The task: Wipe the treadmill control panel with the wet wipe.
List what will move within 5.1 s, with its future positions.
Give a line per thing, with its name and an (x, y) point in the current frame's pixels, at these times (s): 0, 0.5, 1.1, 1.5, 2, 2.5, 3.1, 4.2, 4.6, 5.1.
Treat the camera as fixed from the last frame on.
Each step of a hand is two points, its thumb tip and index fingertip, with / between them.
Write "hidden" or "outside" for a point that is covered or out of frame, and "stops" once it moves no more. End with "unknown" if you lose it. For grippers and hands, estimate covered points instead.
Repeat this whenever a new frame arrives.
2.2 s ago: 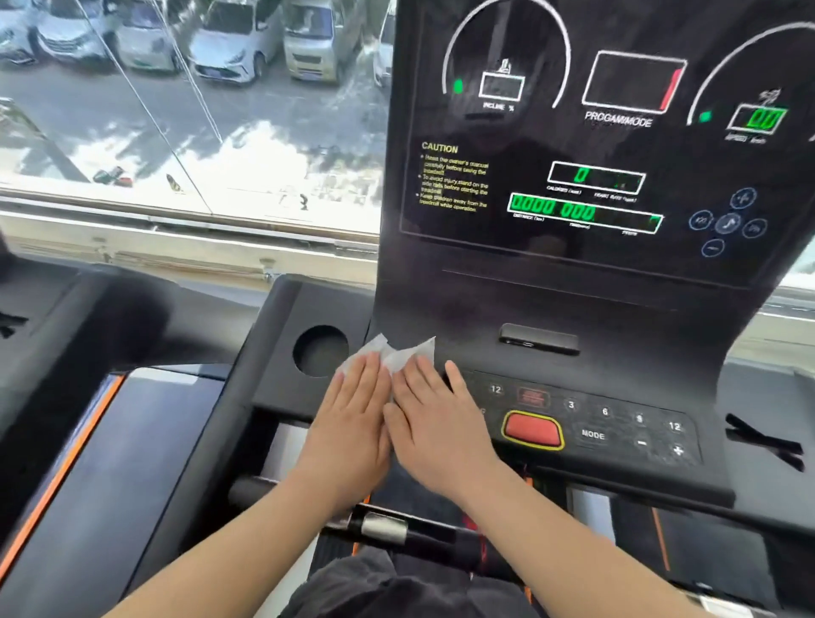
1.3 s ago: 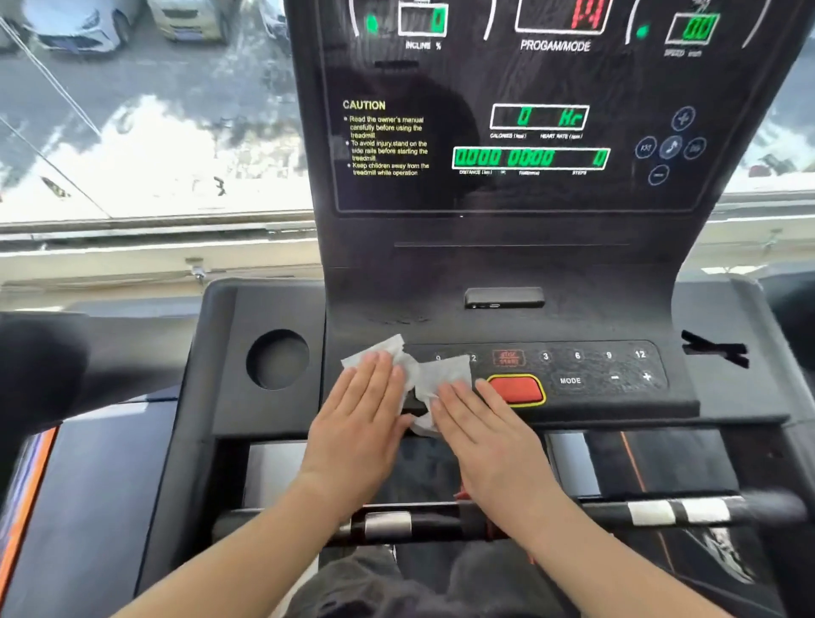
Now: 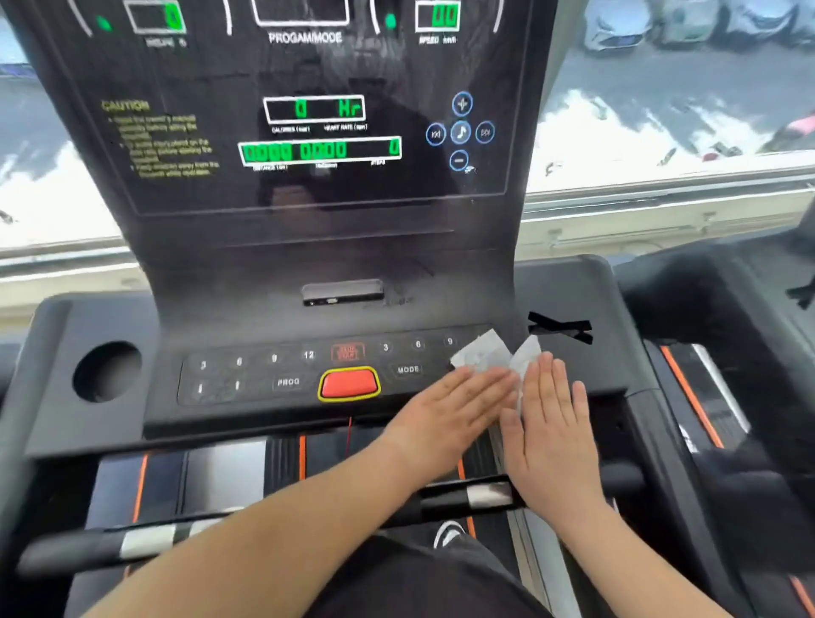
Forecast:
white wet wipe: (483, 357) (455, 381) (317, 415) (179, 426) (302, 403) (485, 380) (535, 338) (533, 277) (530, 268) (576, 263)
white wet wipe: (527, 361) (494, 379) (368, 404) (222, 434) (362, 411) (539, 367) (597, 335) (585, 278) (588, 251) (630, 316)
left hand: (460, 422)/(503, 383) (441, 442)/(476, 401) (279, 477)/(327, 432) (166, 486)/(194, 438) (279, 468)/(319, 423) (453, 439)/(485, 409) (561, 389)/(564, 340) (568, 316)/(556, 274) (565, 307)/(549, 267) (600, 284)/(582, 248)
right hand: (509, 408)/(538, 368) (485, 458)/(497, 398) (337, 483)/(372, 422) (207, 511)/(234, 442) (344, 480)/(381, 423) (509, 422)/(536, 386) (599, 372)/(595, 341) (600, 301)/(595, 289) (582, 286)/(570, 265) (634, 326)/(626, 304)

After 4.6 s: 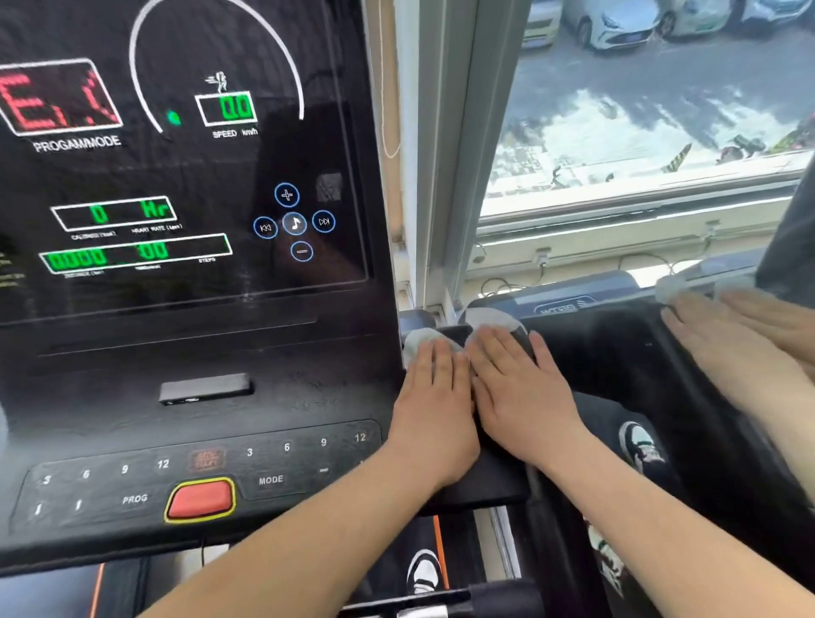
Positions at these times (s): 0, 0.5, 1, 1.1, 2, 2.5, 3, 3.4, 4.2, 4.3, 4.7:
white wet wipe: (429, 345) (482, 338) (469, 383) (457, 363) (468, 460) (440, 382) (492, 428) (451, 421) (436, 356) (477, 412) (510, 462)
white wet wipe: (493, 325) (534, 406) (535, 414) (532, 386) (554, 497) (537, 428) (560, 514) (549, 486) (500, 420) (511, 439) (583, 577)
left hand: (464, 393)/(455, 341) (505, 365)/(492, 318) (499, 436)/(487, 374) (490, 413)/(475, 358) (507, 549)/(481, 459) (478, 445)/(458, 381) (521, 506)/(514, 431) (490, 491)/(470, 424) (445, 371)/(447, 358) (462, 419)/(471, 416) (487, 512)/(519, 490)
right hand: (480, 370)/(479, 337) (535, 420)/(534, 389) (530, 432)/(540, 411) (507, 423)/(520, 393) (535, 541)/(535, 490) (518, 473)/(517, 429) (549, 550)/(548, 502) (537, 502)/(555, 471) (459, 458)/(483, 417) (465, 475)/(493, 435) (578, 608)/(594, 571)

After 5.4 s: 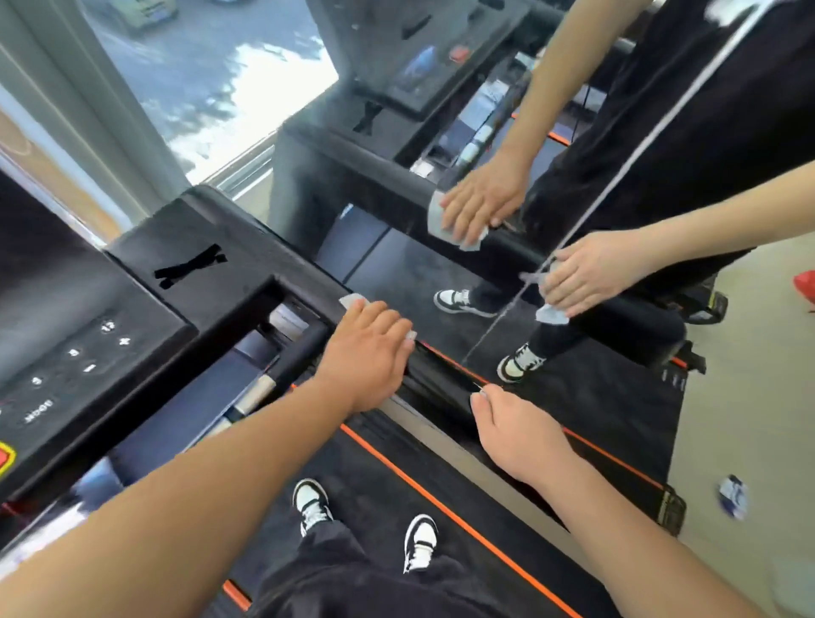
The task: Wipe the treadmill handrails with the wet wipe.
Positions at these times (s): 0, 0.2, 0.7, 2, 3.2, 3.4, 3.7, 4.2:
white wet wipe: (369, 313) (450, 370) (546, 459) (389, 365) (507, 481) (544, 505) (596, 530) (490, 438)
white wet wipe: (481, 392) (509, 410) (594, 475) (409, 342) (582, 457) (616, 486) (637, 517) (593, 479)
left hand: (418, 346)/(413, 337) (471, 401)/(469, 381) (562, 528)/(576, 474) (426, 367)/(387, 348) (547, 437)/(539, 455) (621, 493)/(581, 494) (615, 517)/(618, 523) (517, 435)/(511, 444)
right hand: (481, 396)/(488, 419) (515, 421)/(514, 439) (604, 487)/(583, 474) (410, 341)/(402, 351) (589, 444)/(565, 475) (625, 481)/(598, 501) (637, 514)/(608, 534) (576, 505)/(588, 474)

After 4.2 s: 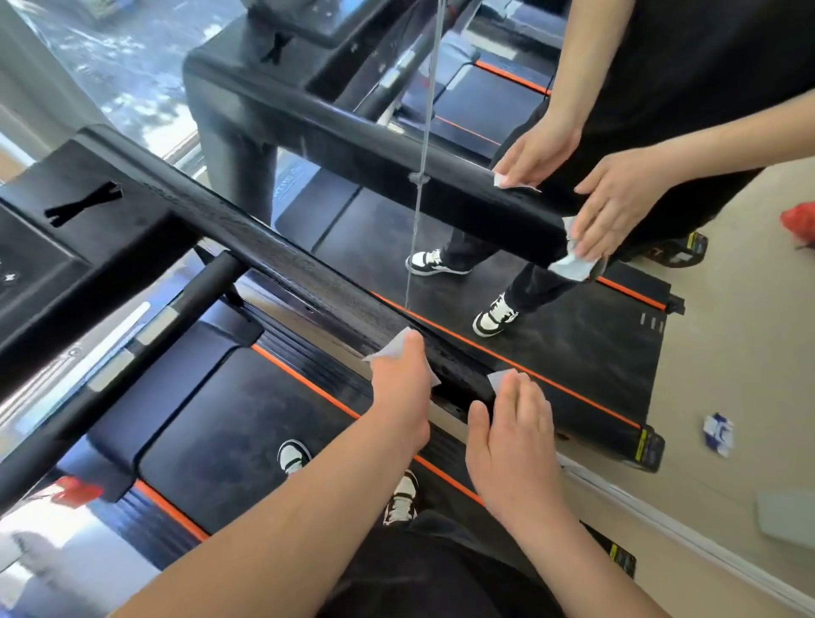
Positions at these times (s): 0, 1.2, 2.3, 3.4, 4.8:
white wet wipe: (397, 350) (139, 275) (167, 326) (139, 355) (173, 282)
white wet wipe: (502, 381) (329, 270) (176, 306) (176, 298) (214, 203)
left hand: (422, 344)/(422, 356) (132, 265)/(150, 256) (173, 347)/(152, 330) (158, 371)/(131, 354) (212, 303)/(192, 274)
right hand: (479, 404)/(502, 381) (321, 280)/(319, 259) (215, 310)/(194, 305) (202, 317)/(178, 300) (212, 159)/(222, 195)

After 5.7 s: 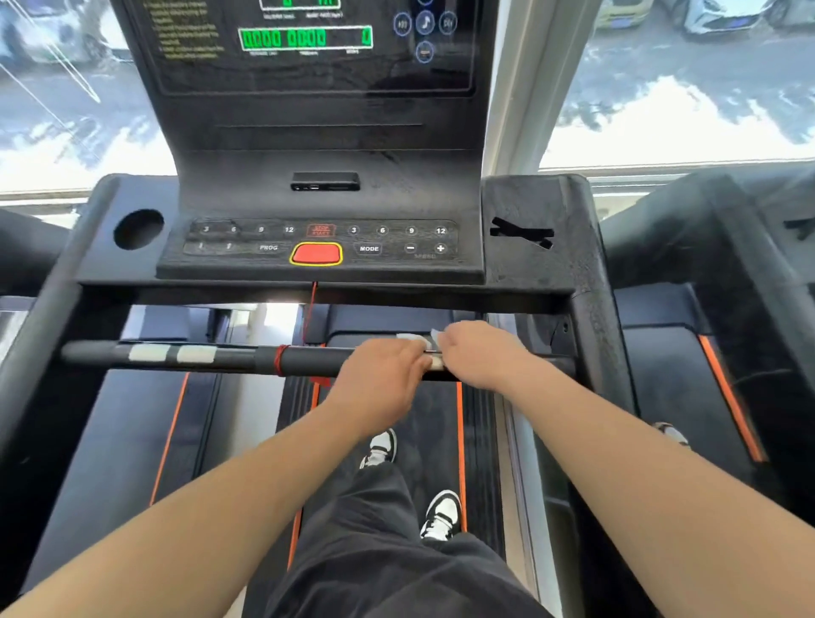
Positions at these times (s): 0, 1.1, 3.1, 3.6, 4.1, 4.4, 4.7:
white wet wipe: (413, 343) (432, 415) hidden (271, 373) (284, 387) (286, 376) (238, 371)
white wet wipe: (438, 339) (487, 425) hidden (350, 350) (297, 360) (304, 353) (334, 352)
left hand: (425, 359)/(416, 368) (413, 368)/(438, 389) unknown
right hand: (447, 337)/(449, 352) (500, 379)/(474, 400) unknown

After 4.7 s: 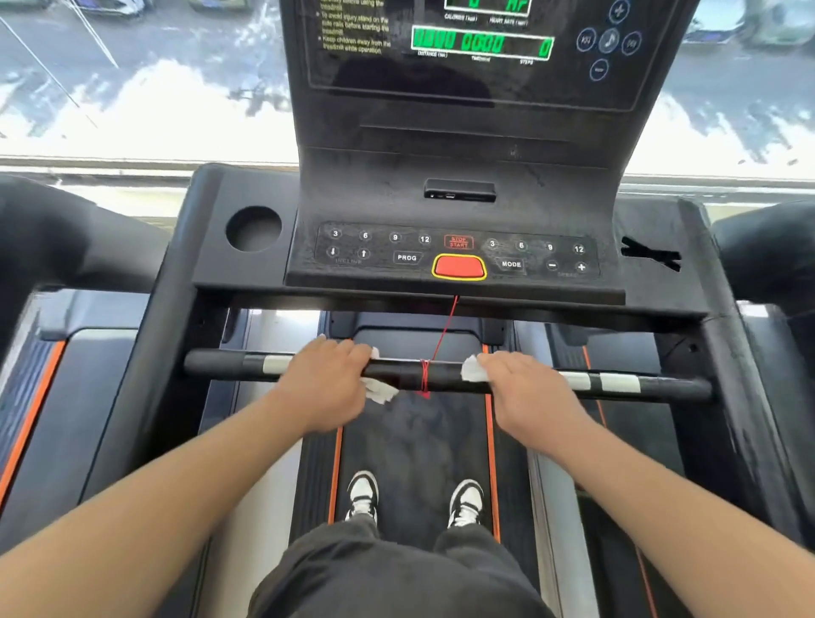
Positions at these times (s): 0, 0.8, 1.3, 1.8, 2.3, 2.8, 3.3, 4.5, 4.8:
white wet wipe: (377, 386) (402, 296) (398, 318) (394, 339) (391, 380) (282, 352) hidden (303, 361) (298, 406)
white wet wipe: (475, 368) (479, 326) (431, 357) (458, 335) (417, 384) (302, 368) hidden (369, 366) (335, 343)
left hand: (363, 379)/(365, 361) (380, 325)/(400, 303) (408, 366)/(410, 366) (354, 343)/(369, 328) (362, 393)/(392, 377) (256, 370)/(277, 360) (218, 357)/(240, 347) (292, 400)/(322, 370) (272, 427)/(285, 415)
right hand: (500, 389)/(488, 370) (504, 349)/(492, 320) (451, 363)/(451, 364) (484, 345)/(469, 335) (449, 411)/(421, 383) (333, 386)/(323, 355) (256, 348)/(262, 363) (390, 401)/(381, 363) (340, 346)/(346, 359)

